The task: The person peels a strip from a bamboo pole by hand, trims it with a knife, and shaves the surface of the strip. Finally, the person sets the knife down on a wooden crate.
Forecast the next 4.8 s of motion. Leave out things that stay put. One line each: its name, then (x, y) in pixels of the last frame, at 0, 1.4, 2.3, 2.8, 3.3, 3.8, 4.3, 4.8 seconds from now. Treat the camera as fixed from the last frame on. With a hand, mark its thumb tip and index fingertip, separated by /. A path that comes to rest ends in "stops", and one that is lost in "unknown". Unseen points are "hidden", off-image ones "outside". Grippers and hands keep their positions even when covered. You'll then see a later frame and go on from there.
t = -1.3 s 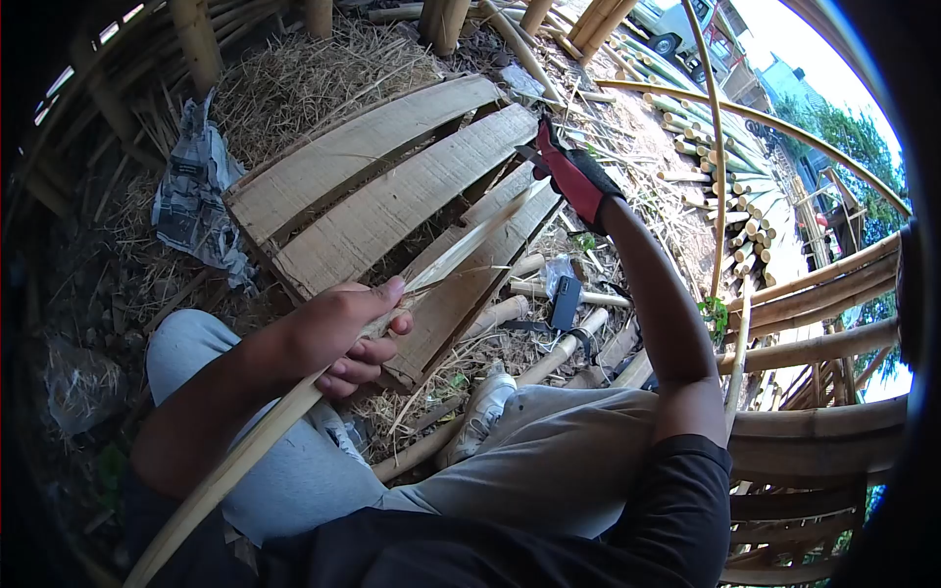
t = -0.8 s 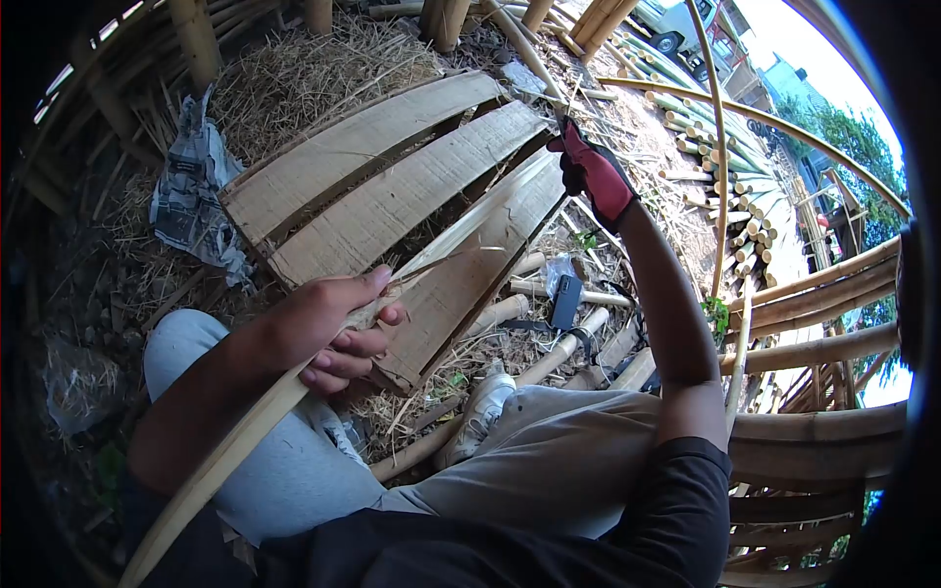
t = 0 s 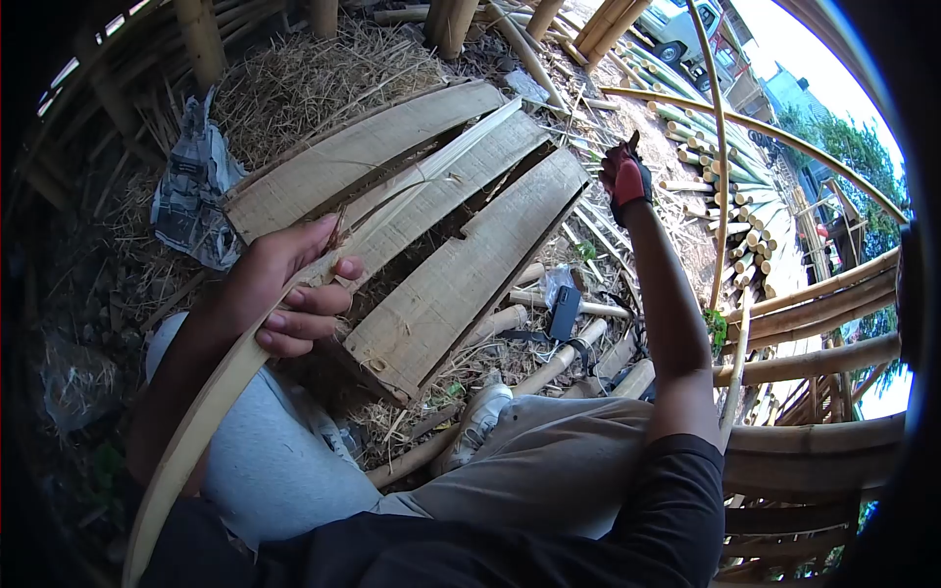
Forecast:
long pale bamboo strip: (312, 276) (375, 326) (378, 323) (375, 324) (374, 327) (375, 324) (374, 334) (367, 342)
small knife: (632, 143) (552, 147) (546, 160) (520, 172) (555, 162) (548, 163) (542, 164) (523, 177)
left hand: (335, 216)/(337, 271) (398, 282)/(393, 331) (400, 280)/(395, 330) (396, 280)/(391, 327) (401, 281)/(390, 331) (399, 281)/(388, 331) (397, 287)/(392, 337) (389, 295)/(386, 345)
right hand: (618, 142)/(606, 147) (551, 149)/(558, 176) (541, 162)/(550, 186) (524, 181)/(544, 210) (554, 164)/(557, 177) (544, 162)/(538, 165) (540, 168)/(534, 166) (526, 184)/(519, 178)

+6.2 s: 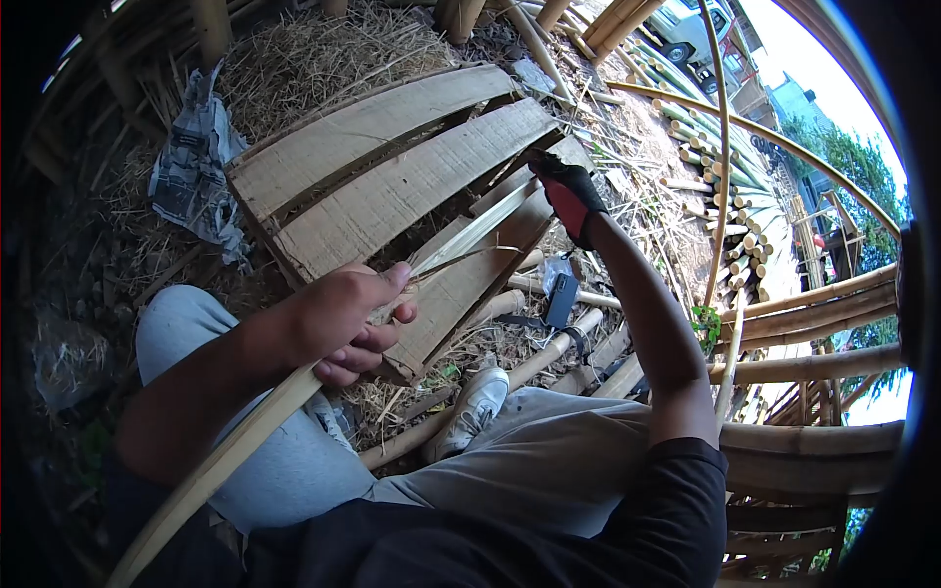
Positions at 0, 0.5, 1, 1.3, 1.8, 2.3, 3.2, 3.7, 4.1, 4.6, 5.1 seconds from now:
small knife: (532, 157) (536, 165) (536, 169) (537, 164) (543, 161) (536, 166) (492, 190) (480, 191) (497, 189) (471, 196) (536, 135)
right hand: (536, 169)/(533, 159) (537, 174)/(532, 171) (543, 181)/(533, 184) (544, 175)/(535, 171) (541, 170)/(534, 168) (540, 174)/(527, 163) (500, 209)/(493, 188) (492, 210)/(482, 195) (491, 206)/(489, 199) (502, 201)/(496, 230) (573, 134)/(558, 155)

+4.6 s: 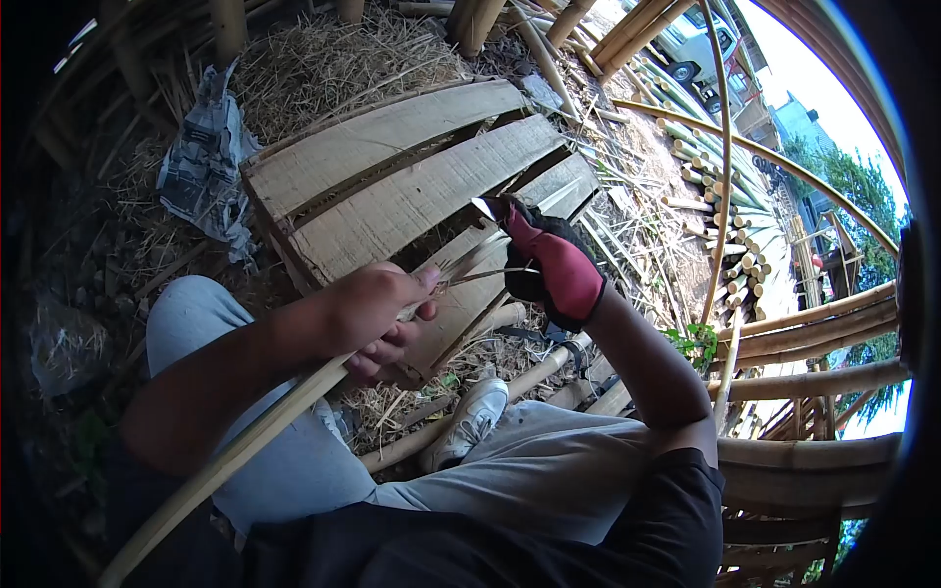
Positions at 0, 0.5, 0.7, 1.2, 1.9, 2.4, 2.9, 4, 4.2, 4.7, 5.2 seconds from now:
small knife: (487, 209) (548, 152) (548, 162) (570, 165) (565, 176) (559, 186) (571, 171) (549, 186) (548, 193) (571, 180) (544, 202)
right hand: (516, 215)/(509, 242) (583, 153)/(568, 172) (559, 163)/(557, 187) (569, 170)/(570, 160) (569, 181)/(559, 192) (564, 198)/(553, 199) (570, 170)/(563, 170) (548, 185)/(553, 224) (545, 193)/(555, 231) (570, 173)/(573, 208) (545, 202)/(542, 240)

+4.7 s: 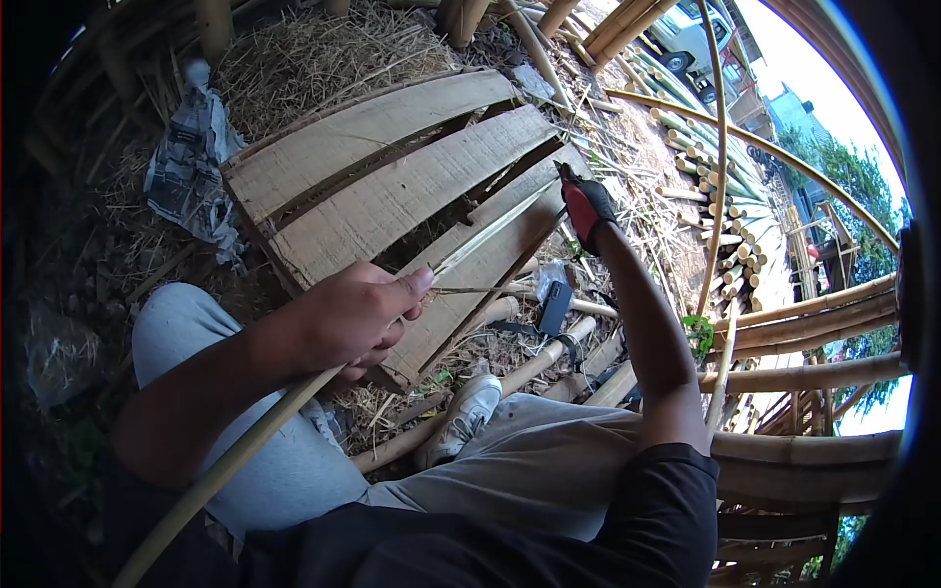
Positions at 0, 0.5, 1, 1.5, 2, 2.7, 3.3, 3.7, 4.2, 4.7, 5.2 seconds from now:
long pale bamboo strip: (400, 313) (397, 313) (397, 310) (398, 311) (390, 312) (396, 313) (386, 321) stops
small knife: (563, 172) (535, 196) (529, 187) (507, 197) (499, 204) (530, 190) (512, 198) (527, 191) (524, 193) (510, 211) (504, 224)
right hand: (562, 165)/(565, 201) (535, 195)/(533, 234) (535, 192)/(543, 228) (516, 197)/(528, 242) (503, 201)/(517, 247) (529, 187)/(533, 228) (524, 191)/(534, 230) (526, 190)/(529, 233) (523, 191)/(540, 234) (536, 245)/(527, 235) (519, 237)/(526, 238)

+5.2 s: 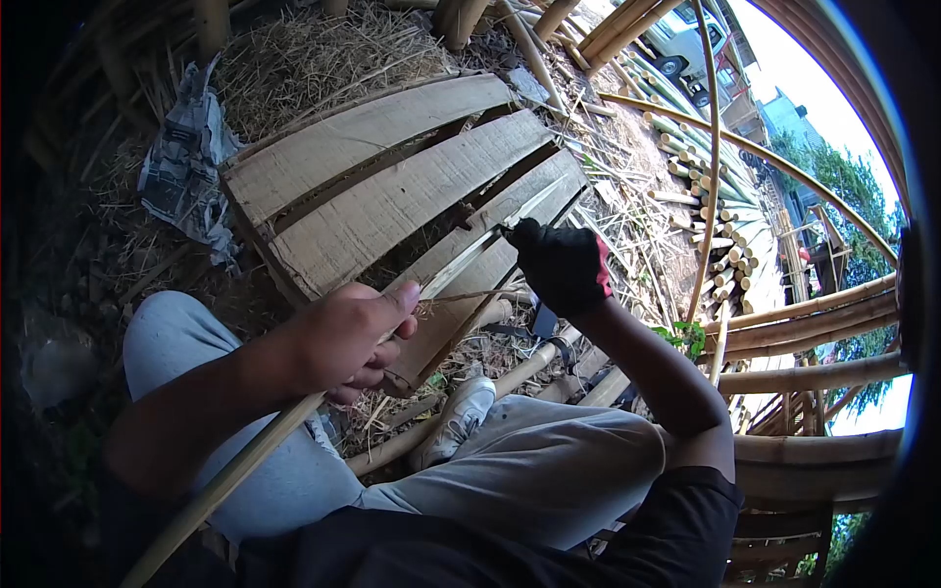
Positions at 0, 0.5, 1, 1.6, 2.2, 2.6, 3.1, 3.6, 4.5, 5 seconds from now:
long pale bamboo strip: (388, 331) (397, 327) (398, 328) (397, 322) (409, 322) (398, 321) (403, 324) (405, 333) (395, 335) (400, 340)
small knife: (504, 229) (506, 229) (482, 229) (537, 205) (563, 186) (612, 185) (560, 184) (547, 189) (508, 219) (543, 178)
left hand: (419, 283)/(401, 337) (428, 286)/(413, 336) (430, 284)/(412, 333) (427, 273)/(411, 325) (442, 271)/(427, 324) (434, 272)/(418, 335) (437, 277)/(420, 332) (438, 281)/(417, 334) (431, 289)/(413, 342) (434, 292)/(414, 346)
right hand: (518, 242)/(526, 244) (523, 248)/(523, 242) (520, 253)/(516, 246) (555, 214)/(554, 211) (578, 198)/(578, 199) (623, 205)/(622, 204) (560, 185)/(567, 214) (550, 187)/(558, 218) (513, 223)/(529, 261) (549, 187)/(554, 236)

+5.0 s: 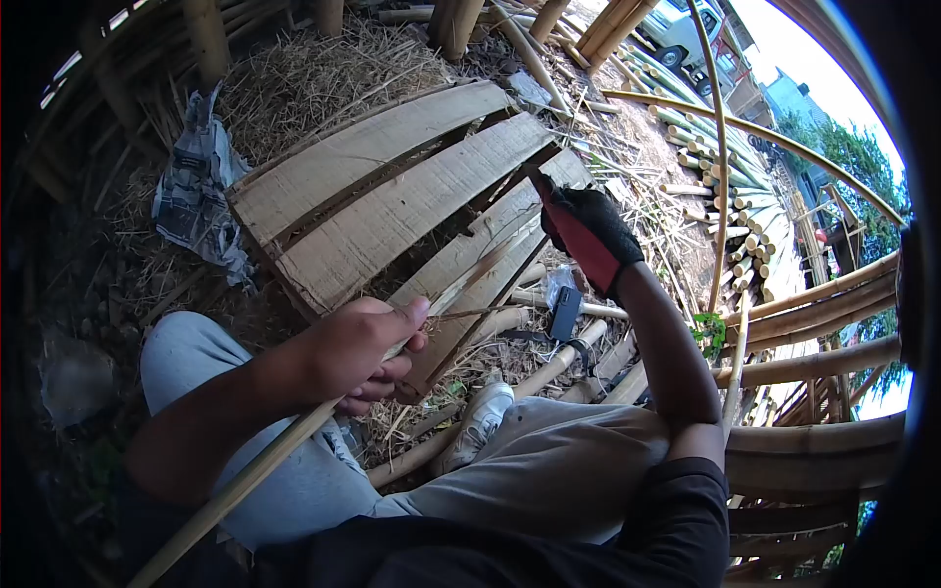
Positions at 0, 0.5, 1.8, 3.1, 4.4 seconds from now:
small knife: (535, 178) (602, 113) (568, 130) (544, 150) (512, 195)
right hand: (541, 186)/(553, 235) (593, 138)/(578, 156) (562, 140)/(558, 171) (504, 199)/(495, 202) (500, 246)/(515, 229)

